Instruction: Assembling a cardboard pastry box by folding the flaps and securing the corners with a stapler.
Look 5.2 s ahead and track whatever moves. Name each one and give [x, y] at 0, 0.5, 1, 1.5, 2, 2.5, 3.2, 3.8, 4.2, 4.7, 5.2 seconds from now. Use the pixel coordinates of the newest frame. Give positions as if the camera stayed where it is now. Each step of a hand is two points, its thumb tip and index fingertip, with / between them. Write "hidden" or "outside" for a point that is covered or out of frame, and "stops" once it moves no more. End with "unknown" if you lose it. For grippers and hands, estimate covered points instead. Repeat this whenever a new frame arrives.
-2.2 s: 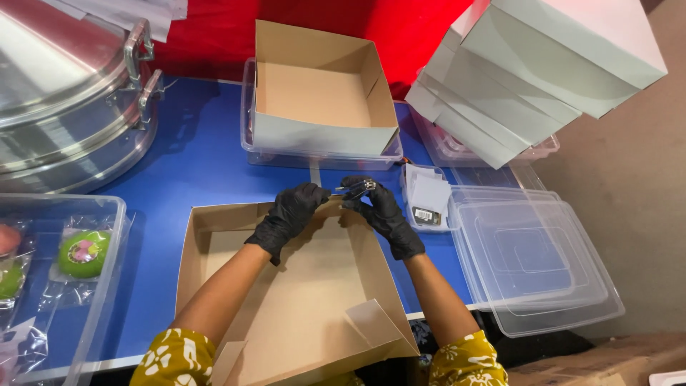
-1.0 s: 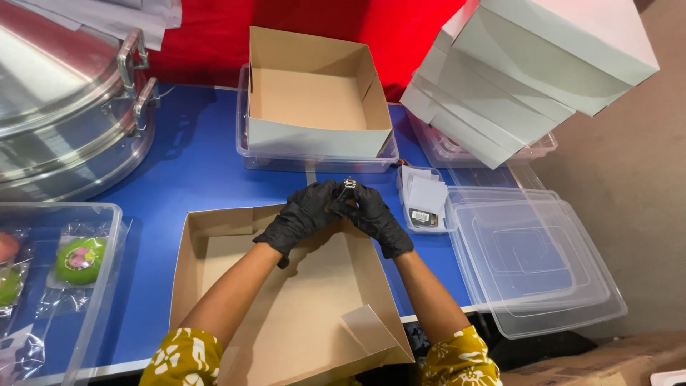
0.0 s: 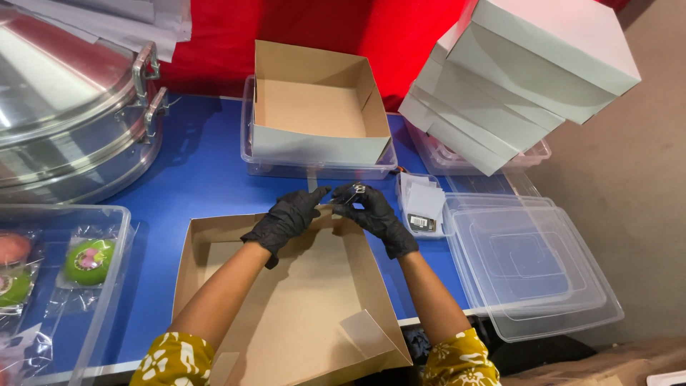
white and brown cardboard pastry box: [289, 302] [257, 280] [301, 298] [307, 298] [301, 302] [300, 302] [275, 271] [345, 257] [331, 266] [333, 275] [332, 273]
small metal stapler: [350, 196] [405, 185] [357, 203] [353, 190] [362, 186] [344, 194] [265, 146] [290, 188] [286, 189] [289, 185] [322, 155]
left hand: [323, 215]/[321, 186] [273, 218]/[275, 184] [252, 238]/[245, 215] [335, 206]/[330, 195] [358, 220]/[353, 182] [331, 193]/[333, 188] [246, 161]/[248, 154] [266, 188]/[263, 182] [262, 188]/[262, 184] [278, 194]/[276, 188] [281, 198]/[278, 189]
right hand: [333, 209]/[336, 199] [386, 201]/[391, 198] [346, 219]/[357, 202] [348, 202]/[349, 188] [345, 190]/[355, 196] [346, 212]/[347, 195] [272, 154]/[268, 140] [293, 195]/[295, 179] [291, 195]/[291, 181] [292, 196]/[292, 179] [305, 168]/[311, 166]

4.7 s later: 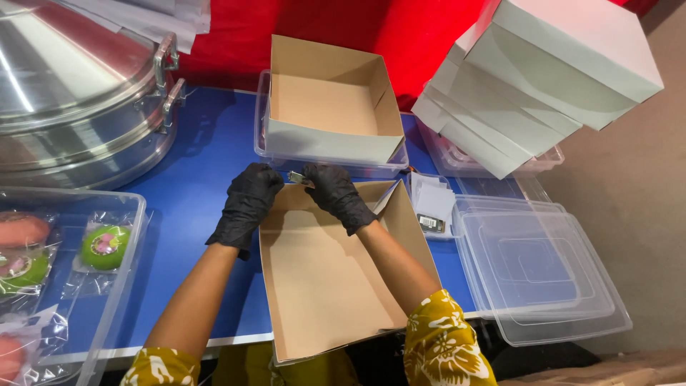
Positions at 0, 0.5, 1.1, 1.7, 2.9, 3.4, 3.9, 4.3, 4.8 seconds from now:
small metal stapler: [301, 179] [336, 151] [333, 178] [321, 172] [322, 168] [322, 168] [369, 148] [355, 165] [373, 165]
left hand: [290, 188]/[288, 181] [293, 192]/[291, 183] [293, 198]/[290, 184] [294, 200]/[289, 183] [315, 199]/[310, 175] [307, 196]/[306, 172] [296, 188]/[300, 176] [296, 188]/[300, 175] [286, 180]/[288, 169]
right hand: [303, 190]/[304, 174] [318, 163]/[324, 161] [334, 153]/[326, 168] [301, 182]/[309, 175] [310, 180]/[318, 166] [305, 179]/[316, 166] [354, 149]/[360, 132] [343, 167]/[349, 150] [363, 166]/[368, 151]

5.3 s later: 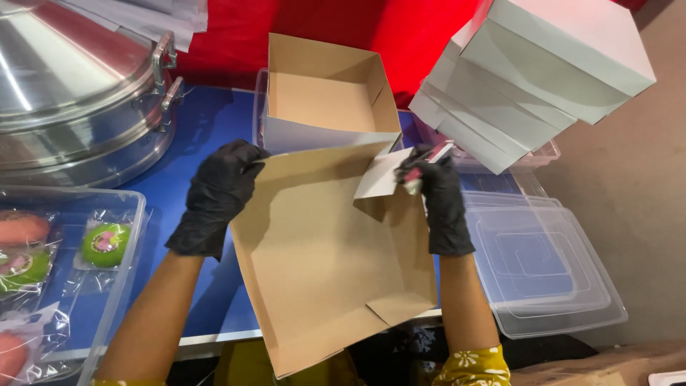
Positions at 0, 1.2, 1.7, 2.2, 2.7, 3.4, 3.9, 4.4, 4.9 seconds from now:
white and brown cardboard pastry box: [332, 252] [377, 200] [331, 256] [341, 263] [342, 270] stops
small metal stapler: [428, 164] hidden [467, 186] [426, 181] [332, 166] [320, 175] stops
left hand: [263, 163]/[263, 154] [312, 146]/[315, 158] [278, 124]/[273, 119] [294, 189]/[293, 178] [292, 192]/[292, 184] [294, 193]/[290, 182] [295, 193]/[290, 180] [305, 195]/[301, 177] [315, 201]/[311, 172]
right hand: [407, 160]/[417, 151] [423, 165]/[443, 162] [442, 194]/[439, 193] [456, 161]/[413, 163] [319, 176]/[319, 159] [308, 192]/[307, 180] [304, 192]/[306, 183] [302, 188]/[307, 185] [300, 186]/[308, 185]

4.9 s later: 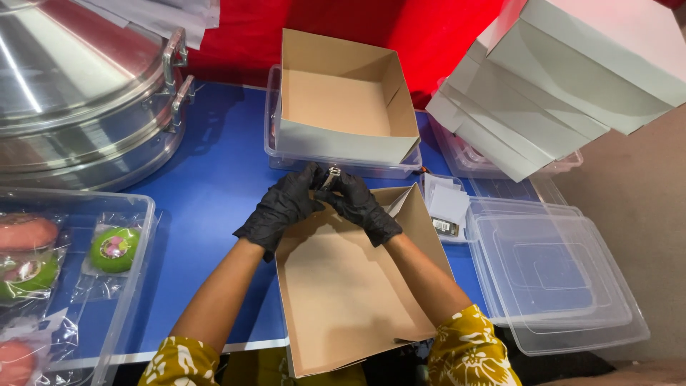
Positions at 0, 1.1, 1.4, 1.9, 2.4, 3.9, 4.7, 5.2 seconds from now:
white and brown cardboard pastry box: [357, 277] [349, 285] [323, 285] [319, 292] [318, 295] [272, 294] [274, 296] [279, 295]
small metal stapler: [330, 178] [335, 191] [404, 182] [364, 210] [322, 229] [395, 230] [362, 197] [346, 196]
left hand: [325, 205]/[322, 174] [284, 208]/[300, 182] [250, 235]/[253, 213] [314, 190]/[299, 176] [301, 198]/[292, 184] [322, 208]/[316, 209] [322, 202]/[315, 203] [322, 204]/[317, 203]
right hand: [311, 191]/[319, 190] [324, 195]/[324, 184] [384, 173]/[382, 164] [351, 215]/[347, 207] [322, 238]/[298, 211] [377, 223]/[376, 237] [341, 209]/[343, 198] [328, 207]/[337, 203]

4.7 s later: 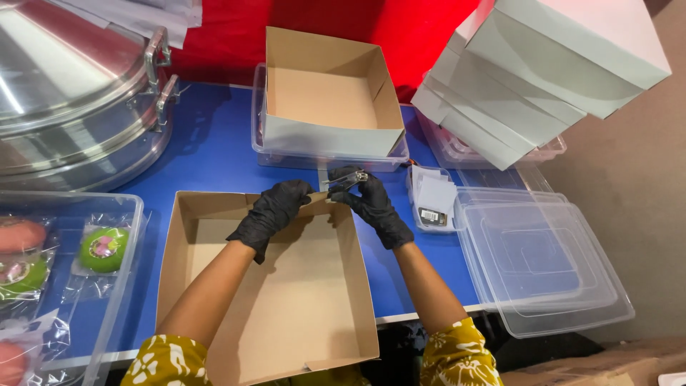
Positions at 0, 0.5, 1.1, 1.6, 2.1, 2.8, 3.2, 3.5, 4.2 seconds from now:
white and brown cardboard pastry box: [268, 287] [273, 286] [275, 286] [270, 285] [267, 286] [265, 286] [262, 286] [251, 285] [271, 282]
small metal stapler: [346, 181] [330, 180] [333, 180] [335, 179] [336, 175] [342, 177] [388, 186] [453, 185] [439, 201]
left hand: [312, 193]/[305, 195] [312, 195]/[307, 194] [317, 198]/[316, 190] [328, 210]/[319, 189] [328, 204]/[321, 190] [307, 202]/[310, 172] [222, 204]/[220, 171] [194, 199]/[187, 174] [177, 215]/[172, 236]
right hand: [329, 197]/[331, 186] [315, 195]/[325, 191] [318, 196]/[327, 192] [315, 196]/[325, 192] [314, 193]/[326, 191] [321, 184]/[328, 181] [373, 179]/[376, 182] [433, 188]/[445, 195] [365, 253]/[345, 217]

